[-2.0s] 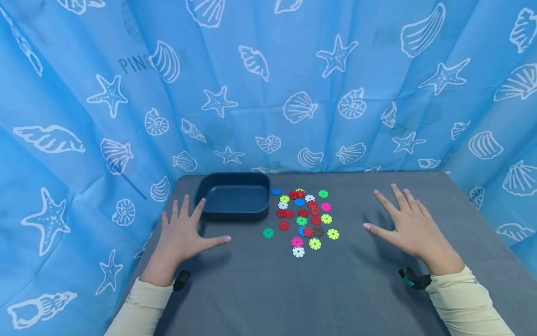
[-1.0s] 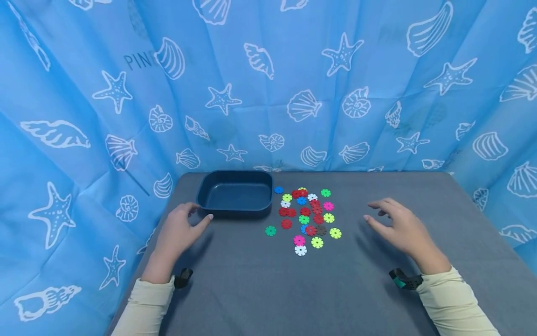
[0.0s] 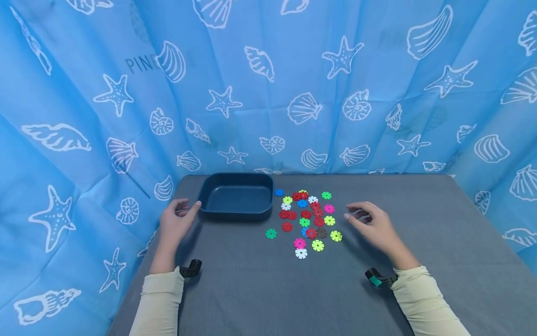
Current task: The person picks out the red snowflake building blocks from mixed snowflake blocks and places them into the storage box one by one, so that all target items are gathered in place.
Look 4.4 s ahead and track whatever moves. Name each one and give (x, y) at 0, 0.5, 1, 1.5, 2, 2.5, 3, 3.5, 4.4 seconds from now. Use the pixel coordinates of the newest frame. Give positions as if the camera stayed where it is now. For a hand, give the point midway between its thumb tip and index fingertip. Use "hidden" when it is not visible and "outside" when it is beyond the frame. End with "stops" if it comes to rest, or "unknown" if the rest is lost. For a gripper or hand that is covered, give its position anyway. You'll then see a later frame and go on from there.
right hand: (352, 212) (348, 210) (343, 210) (337, 210) (328, 209) (324, 209) stops

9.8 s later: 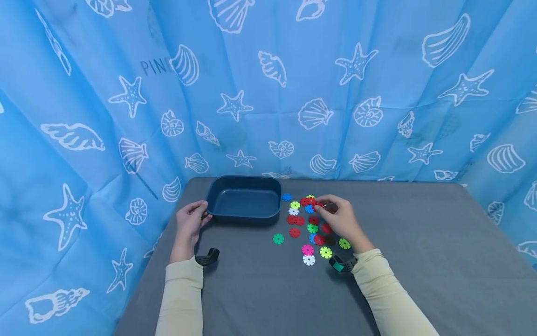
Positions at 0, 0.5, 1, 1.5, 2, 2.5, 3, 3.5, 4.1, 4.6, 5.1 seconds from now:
red snowflake block: (318, 204) (316, 202) (312, 198) (305, 196) (298, 196) (292, 196) (285, 197) (281, 198) (278, 198) (262, 216) (262, 216)
right hand: (321, 204) (317, 202) (314, 198) (307, 195) (301, 195) (294, 195) (288, 196) (283, 196) (280, 197) (279, 198) (284, 196)

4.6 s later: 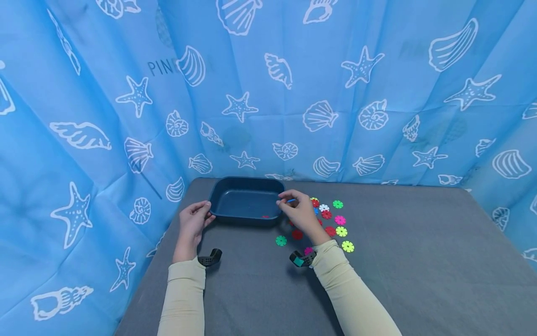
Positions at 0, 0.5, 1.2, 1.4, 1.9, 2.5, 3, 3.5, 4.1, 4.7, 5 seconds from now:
right hand: (283, 199) (288, 198) (293, 197) (297, 197) (308, 200) (319, 203) (325, 201) (329, 202) (330, 208) (330, 211) (330, 213)

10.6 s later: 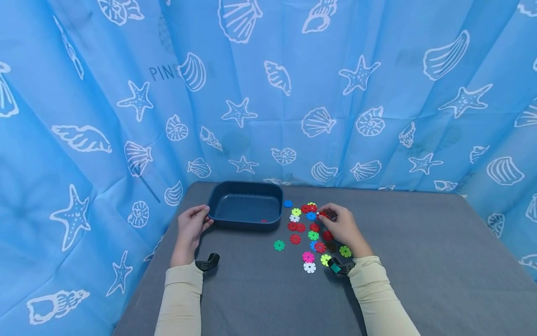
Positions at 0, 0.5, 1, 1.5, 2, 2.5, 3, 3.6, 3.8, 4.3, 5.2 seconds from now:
red snowflake block: (323, 214) (322, 213) (316, 211) (306, 211) (297, 209) (287, 210) (282, 210) (271, 218) (262, 218) stops
right hand: (324, 215) (322, 214) (317, 212) (307, 210) (299, 209) (289, 209) (285, 209) (283, 209) (283, 210) (289, 209) (316, 211)

